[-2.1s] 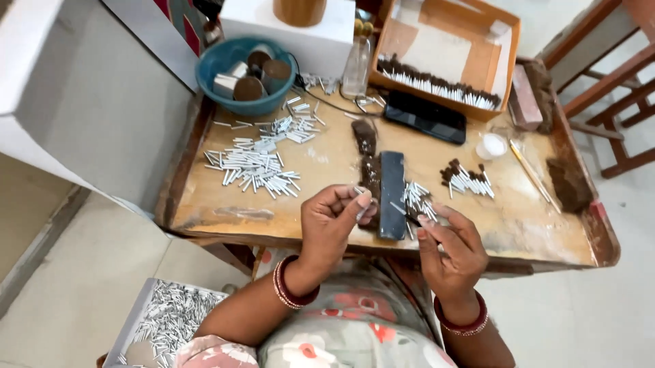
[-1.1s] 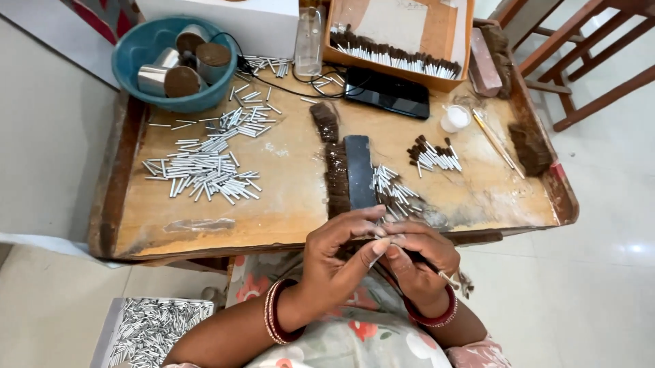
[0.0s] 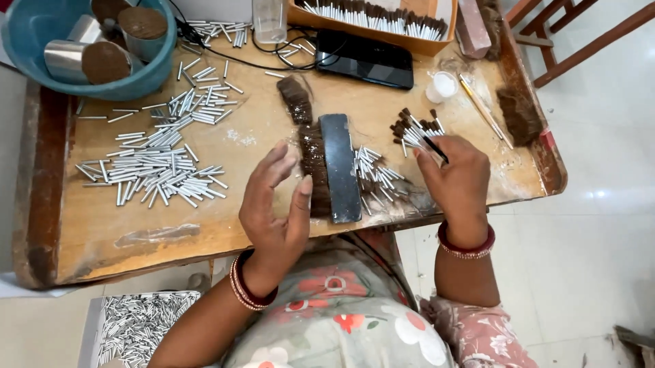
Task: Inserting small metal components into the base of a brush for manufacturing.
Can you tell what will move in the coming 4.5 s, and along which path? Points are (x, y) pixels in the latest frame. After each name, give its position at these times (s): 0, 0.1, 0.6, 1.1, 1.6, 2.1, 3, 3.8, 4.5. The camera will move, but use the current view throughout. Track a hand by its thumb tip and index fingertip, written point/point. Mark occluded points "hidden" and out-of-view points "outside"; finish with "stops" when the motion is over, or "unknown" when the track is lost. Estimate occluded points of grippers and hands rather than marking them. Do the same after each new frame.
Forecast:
thin black-handled tool with metal tip: (434, 148) (410, 149) (395, 144) (406, 246) (389, 206) (357, 209) hidden (409, 260) (408, 242)
metal ferrule with brown bristles: hidden hidden hidden (359, 208) (313, 185) (309, 191) (351, 233) (357, 234) (360, 221)
left hand: (306, 180)/(291, 157) (308, 177)/(296, 159) (320, 184)/(319, 170) (356, 210)/(366, 205) (315, 192)/(320, 184) (311, 197)/(313, 192) (351, 237)/(350, 230) (339, 224)/(345, 225) (360, 231)/(366, 214)
right hand: (422, 146)/(430, 141) (405, 146)/(410, 135) (390, 161)/(392, 155) (371, 222)/(371, 218) (367, 225)/(384, 174) (368, 214)/(372, 206) (362, 240)/(366, 225) (366, 239)/(373, 231) (374, 229)/(374, 218)

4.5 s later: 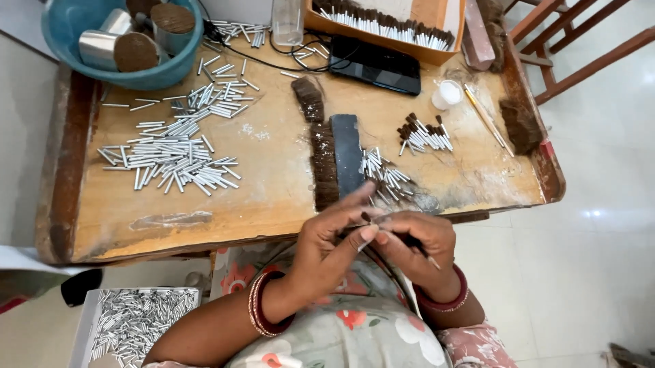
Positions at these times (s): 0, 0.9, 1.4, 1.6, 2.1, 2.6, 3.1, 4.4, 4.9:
thin black-handled tool with metal tip: (416, 245) (426, 180) (419, 246) (403, 235) (369, 211) (396, 238) (426, 269) (404, 157) (414, 245)
metal ferrule with brown bristles: (370, 221) (398, 155) stops
metal ferrule with brown bristles: hidden (398, 170) (370, 208) (361, 198) (326, 188) (337, 199) (370, 235) hidden hidden
left hand: (370, 231)/(376, 215) (354, 190)/(355, 180) (372, 213)/(380, 212) (363, 207)/(368, 206) (323, 193)/(326, 189) (343, 211)/(341, 204) (351, 220)/(357, 222) (328, 182)/(324, 168) (366, 210)/(374, 213)
right hand: (383, 231)/(383, 221) (403, 171)/(410, 171) (382, 221)/(385, 220) (377, 211)/(388, 207) (380, 216)/(386, 207) (375, 221)/(384, 208) (376, 246)/(378, 236) (401, 161)/(405, 159) (376, 216)/(384, 215)

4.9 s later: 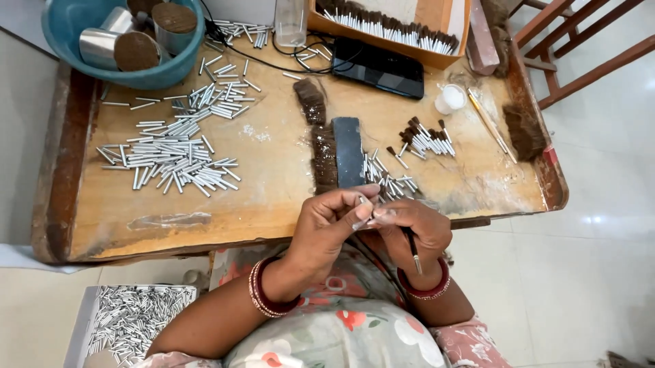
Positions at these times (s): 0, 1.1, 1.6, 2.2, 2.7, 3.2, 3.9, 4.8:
thin black-handled tool with metal tip: (411, 243) hidden (421, 265) (437, 198) (446, 131) (413, 147) (412, 116) (403, 165)
metal ferrule with brown bristles: (364, 204) (349, 203) (372, 231) (413, 182) hidden hidden hidden hidden
left hand: (364, 208)/(371, 211) (339, 203)/(344, 200) (353, 221)/(358, 222) (335, 196)/(328, 170) (308, 177)/(303, 162) (311, 183)/(307, 172) stops
right hand: (373, 214)/(381, 213) (374, 232)/(382, 213) (377, 240)/(382, 233) (416, 188)/(416, 181) (431, 141)/(441, 136) (410, 162)/(419, 159) (404, 141)/(414, 120) (402, 172)/(405, 167)

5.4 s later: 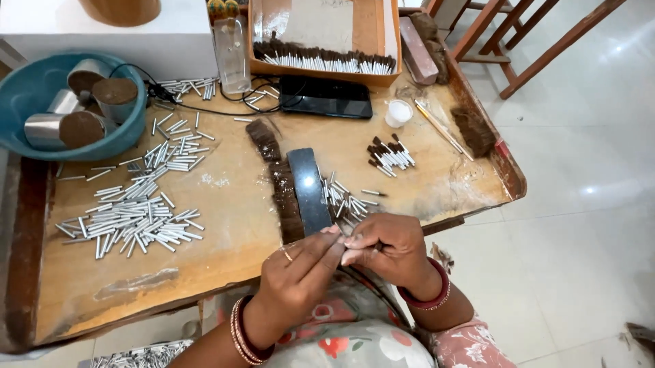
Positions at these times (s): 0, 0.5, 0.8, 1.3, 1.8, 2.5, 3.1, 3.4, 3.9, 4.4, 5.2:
thin black-handled tool with metal tip: (355, 211) (341, 244) (338, 235) (391, 279) (386, 289) (379, 180) (355, 216) (339, 238) (365, 262) (394, 288) (395, 216)
metal ferrule with brown bristles: (343, 235) (290, 220) (298, 222) (335, 254) (332, 253) hidden hidden hidden hidden hidden hidden
metal ferrule with brown bristles: (375, 192) (375, 192) (375, 192) (375, 192) (375, 192) (371, 186) (294, 221) (297, 223) (290, 226) (335, 264) (363, 193)
left hand: (330, 251)/(334, 236) (287, 225)/(290, 221) (299, 228)/(302, 228) (324, 266)/(325, 255) (333, 265)/(336, 265) (287, 218)/(279, 204) (293, 227)/(296, 221) (296, 229)/(299, 224) (292, 232)/(295, 232) (314, 260)/(320, 257) (315, 232)/(300, 207)
right hand: (344, 257)/(354, 245) (349, 246)/(354, 238) (347, 240)/(350, 232) (347, 264)/(351, 253) (343, 268)/(351, 257) (376, 191)/(382, 185) (342, 253)/(348, 223) (351, 240)/(349, 230) (341, 243)/(347, 229) (345, 270)/(348, 261) (375, 205)/(377, 200)

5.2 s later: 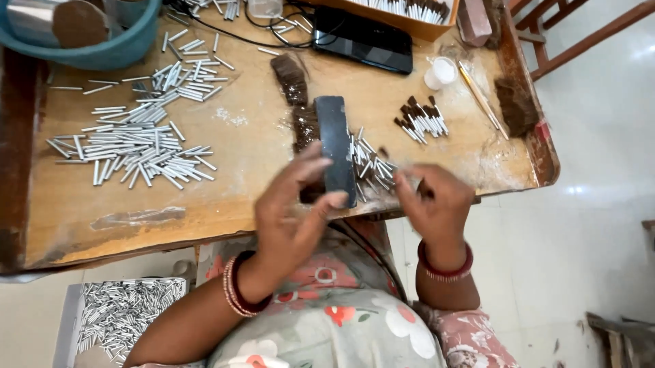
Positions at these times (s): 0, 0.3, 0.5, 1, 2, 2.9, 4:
thin black-handled tool with metal tip: (421, 189) (411, 163) (400, 163) (396, 205) (417, 261) (429, 168) (376, 203)
metal ferrule with brown bristles: hidden hidden hidden (343, 187) (366, 227) (401, 142) hidden
left hand: (340, 194)/(327, 164) (305, 174)/(297, 162) (312, 176)/(305, 162) (341, 194)/(344, 187) (354, 228)/(355, 219) (330, 180)/(318, 154) (323, 180)/(329, 176)
right hand: (401, 175)/(404, 170) (398, 168)/(401, 164) (399, 170)/(404, 164) (361, 225)/(393, 175) (372, 234)/(377, 222) (411, 154)/(415, 148) (376, 206)/(376, 187)

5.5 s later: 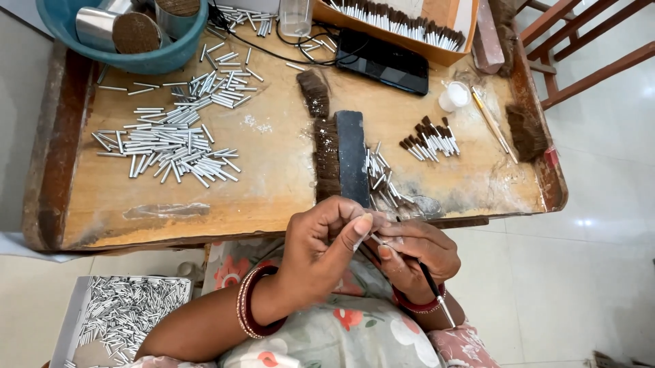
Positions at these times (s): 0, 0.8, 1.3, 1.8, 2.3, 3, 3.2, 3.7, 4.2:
thin black-handled tool with metal tip: (431, 283) (406, 146) (430, 203) (380, 212) (377, 213) (427, 272) (412, 282) (428, 157) (423, 174)
metal ferrule with brown bristles: hidden hidden (385, 193) (342, 187) (345, 192) (375, 237) (371, 223) (409, 148) hidden
left hand: (364, 223)/(369, 227) (333, 173)/(322, 149) (362, 195)/(365, 184) (339, 192)/(342, 188) (348, 201)/(348, 205) (360, 226)/(363, 228) (377, 238)/(373, 235) (324, 173)/(311, 149) (346, 176)/(344, 164)
right hand: (382, 247)/(391, 241) (398, 145)/(397, 134) (395, 195)/(400, 190) (385, 216)/(391, 208) (383, 216)/(390, 209) (382, 245)/(385, 236) (379, 243)/(387, 236) (417, 157)/(422, 151) (387, 165)/(403, 146)

